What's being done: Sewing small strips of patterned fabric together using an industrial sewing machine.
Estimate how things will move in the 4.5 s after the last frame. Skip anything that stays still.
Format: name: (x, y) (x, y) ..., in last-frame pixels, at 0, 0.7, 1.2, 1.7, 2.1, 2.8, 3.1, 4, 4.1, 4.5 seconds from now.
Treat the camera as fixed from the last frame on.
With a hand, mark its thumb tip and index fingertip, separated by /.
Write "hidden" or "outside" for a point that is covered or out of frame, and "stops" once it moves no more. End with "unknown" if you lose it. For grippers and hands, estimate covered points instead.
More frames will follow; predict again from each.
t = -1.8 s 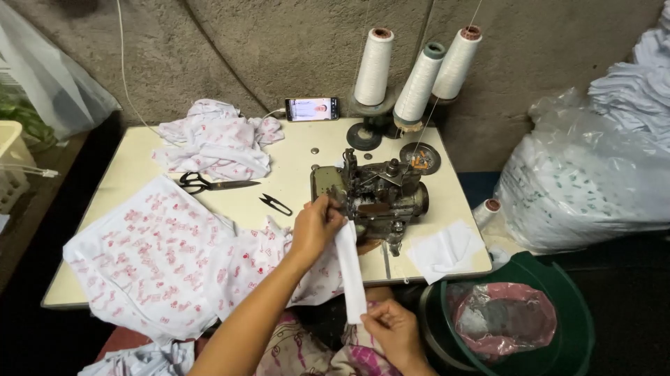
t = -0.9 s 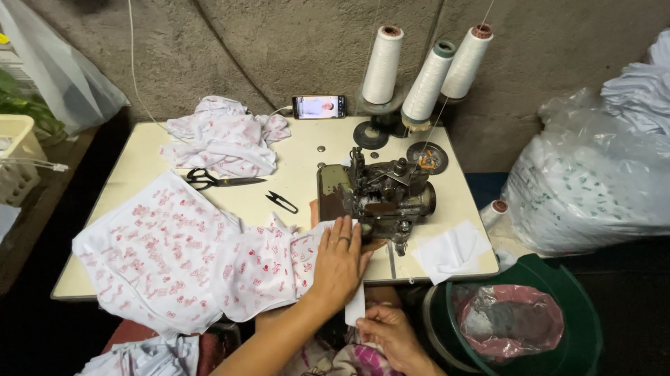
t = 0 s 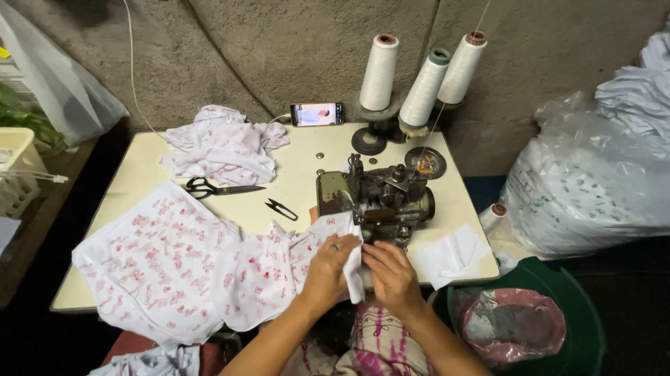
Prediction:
pink-patterned white fabric piece: (285, 266) (294, 254) (294, 251) (292, 233) (293, 240) (288, 236) (283, 243) (286, 264) stops
white fabric strip: (354, 266) (354, 247) (351, 228) (347, 211) (342, 203) (339, 195) (333, 194) hidden hidden hidden
left hand: (364, 261)/(363, 242) (360, 252)/(366, 237) (354, 248)/(367, 236) (355, 236)/(359, 233) (363, 245)/(359, 247) (359, 241)/(362, 230) (350, 231)/(351, 229) (374, 249)/(378, 240) (380, 262)/(384, 255) (264, 264)/(251, 263)
right hand: (374, 262)/(363, 254) (371, 249)/(363, 246) (370, 250)/(364, 249) (370, 249)/(361, 247) (372, 247)/(365, 247) (373, 265)/(370, 256) (368, 286)/(370, 271) (351, 283)/(348, 278) (348, 280)/(346, 277) (321, 300)/(316, 294)

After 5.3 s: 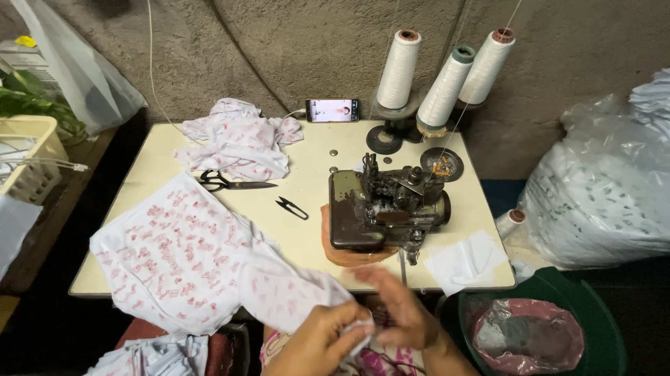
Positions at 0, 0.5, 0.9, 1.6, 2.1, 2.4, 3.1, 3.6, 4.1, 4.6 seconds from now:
pink-patterned white fabric piece: (295, 295) (357, 338) (362, 328) (312, 288) (335, 272) (305, 270) (299, 268) (298, 271) (324, 286) (324, 286)
white fabric strip: (465, 262) (465, 262) (465, 262) (465, 262) (465, 262) (465, 262) (463, 260) (468, 257) (487, 249) (461, 271)
left hand: (374, 330)/(366, 338) (332, 315)/(334, 316) (357, 343)/(369, 331) (310, 230)/(300, 237) (354, 221)/(351, 221) (369, 259)/(371, 234) (379, 262)/(371, 232) (362, 270)/(361, 250) (386, 357)/(393, 346) (415, 325)/(418, 271)
right hand: (376, 337)/(361, 275) (360, 330)/(377, 326) (347, 329)/(355, 326) (351, 295)/(349, 295) (359, 287)/(358, 286) (356, 301)/(354, 296) (480, 253)/(492, 258) (495, 239)/(498, 240) (510, 225)/(520, 224) (470, 253)/(488, 243)

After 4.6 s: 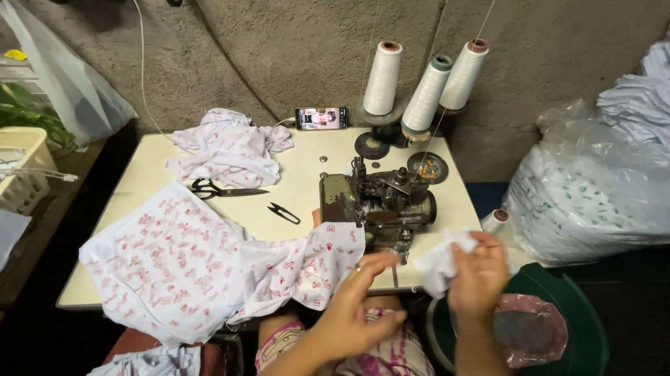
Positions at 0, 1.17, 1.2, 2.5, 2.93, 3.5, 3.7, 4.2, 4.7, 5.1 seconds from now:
white fabric strip: (444, 263) (357, 275) (358, 275) (354, 256) (376, 300) (358, 288) (366, 297) (358, 270) (358, 267) (356, 274)
left hand: (401, 314)/(403, 262) (322, 252)/(323, 264) (322, 250)/(326, 262) (330, 221)/(330, 216) (368, 350)/(384, 323) (379, 291)/(375, 279) (376, 297)/(369, 288) (354, 240)/(359, 238) (343, 231)/(345, 228) (337, 238)/(338, 235)
right hand: (454, 248)/(470, 237) (394, 273)/(381, 271) (396, 271)/(381, 268) (378, 307)/(374, 303) (390, 276)/(382, 271) (378, 283)/(371, 275) (380, 288)/(369, 278) (364, 287)/(360, 282) (373, 294)/(375, 288) (368, 303)/(364, 298)

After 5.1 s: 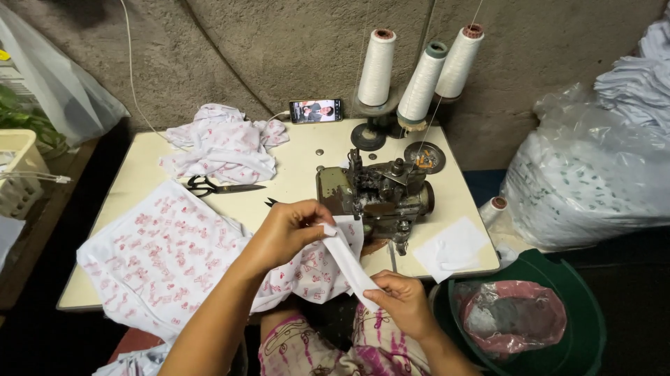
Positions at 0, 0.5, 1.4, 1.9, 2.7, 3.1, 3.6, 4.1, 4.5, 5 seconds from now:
pink-patterned white fabric piece: (306, 269) (306, 269) (306, 269) (291, 259) (295, 258) (294, 261) (287, 260) (289, 259) (299, 252) (300, 251)
white fabric strip: (351, 266) (347, 261) (352, 269) (351, 275) (355, 263) (354, 262) (357, 264) (357, 258) (360, 245) (357, 224)
left hand: (333, 231)/(333, 228) (329, 222)/(332, 217) (349, 220)/(345, 212) (348, 226)/(342, 224) (348, 259)/(357, 255) (353, 276)/(352, 279) (334, 267)/(351, 237) (364, 263)/(362, 240) (362, 257)/(368, 237) (361, 255)/(366, 243)
right hand: (366, 294)/(362, 289) (366, 296)/(360, 294) (355, 307)/(353, 310) (349, 320)/(346, 315) (357, 311)/(349, 309) (361, 316)/(359, 305) (360, 291)/(357, 281) (374, 252)/(362, 242) (364, 255)/(364, 237) (373, 249)/(364, 240)

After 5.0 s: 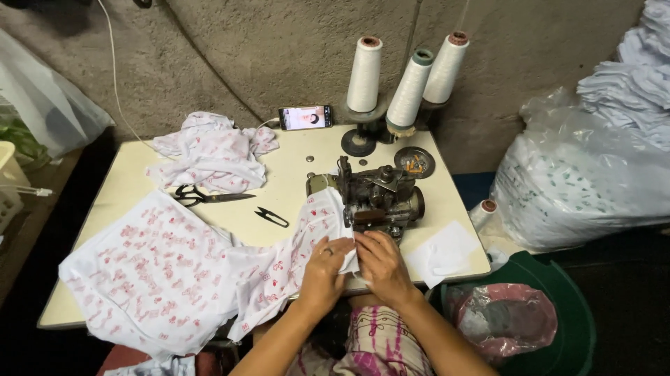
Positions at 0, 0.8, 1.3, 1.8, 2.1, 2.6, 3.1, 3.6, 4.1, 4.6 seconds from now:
pink-patterned white fabric piece: (289, 259) (292, 248) (283, 246) (274, 262) (271, 275) (354, 279) (253, 218) (216, 158) stops
white fabric strip: (347, 230) (338, 206) (328, 195) (320, 201) (318, 242) (360, 243) hidden hidden hidden hidden
left hand: (351, 261)/(356, 248) (354, 250)/(352, 246) (348, 242)/(348, 231) (320, 205)/(319, 191) (314, 244)/(311, 235) (375, 275)/(370, 242) (234, 208)/(225, 205) (294, 149)/(297, 124) (317, 129)/(313, 106) (318, 128)/(314, 105)
right hand: (363, 254)/(354, 246) (366, 254)/(357, 249) (369, 273)/(370, 259) (348, 300)/(350, 292) (340, 307)/(336, 294) (349, 301)/(347, 304) (331, 294)/(328, 276) (382, 255)/(382, 247) stops

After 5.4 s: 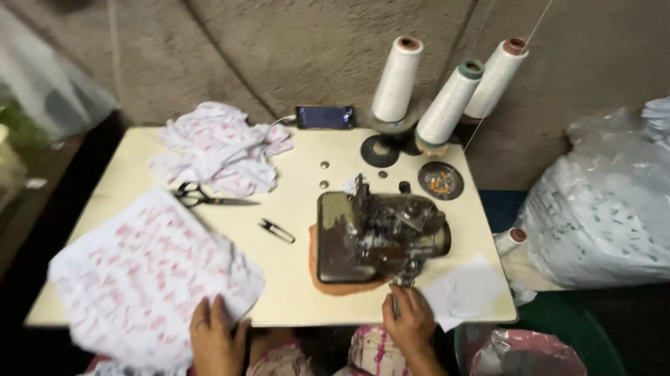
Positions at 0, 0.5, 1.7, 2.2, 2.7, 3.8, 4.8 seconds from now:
pink-patterned white fabric piece: (147, 277) (147, 277) (154, 272) (152, 268) (156, 275) (300, 328) (272, 285)
left hand: (247, 321)/(217, 295) (228, 315)/(229, 312) (212, 303)/(219, 304) (138, 283)/(148, 287) (162, 239)/(155, 263) (196, 354)/(198, 332) (336, 276)/(343, 256)
right hand: (392, 293)/(391, 285) (394, 298)/(392, 289) (386, 297)/(390, 289) (391, 322)/(395, 293) (388, 317)/(393, 298) outside (333, 335)/(329, 331)

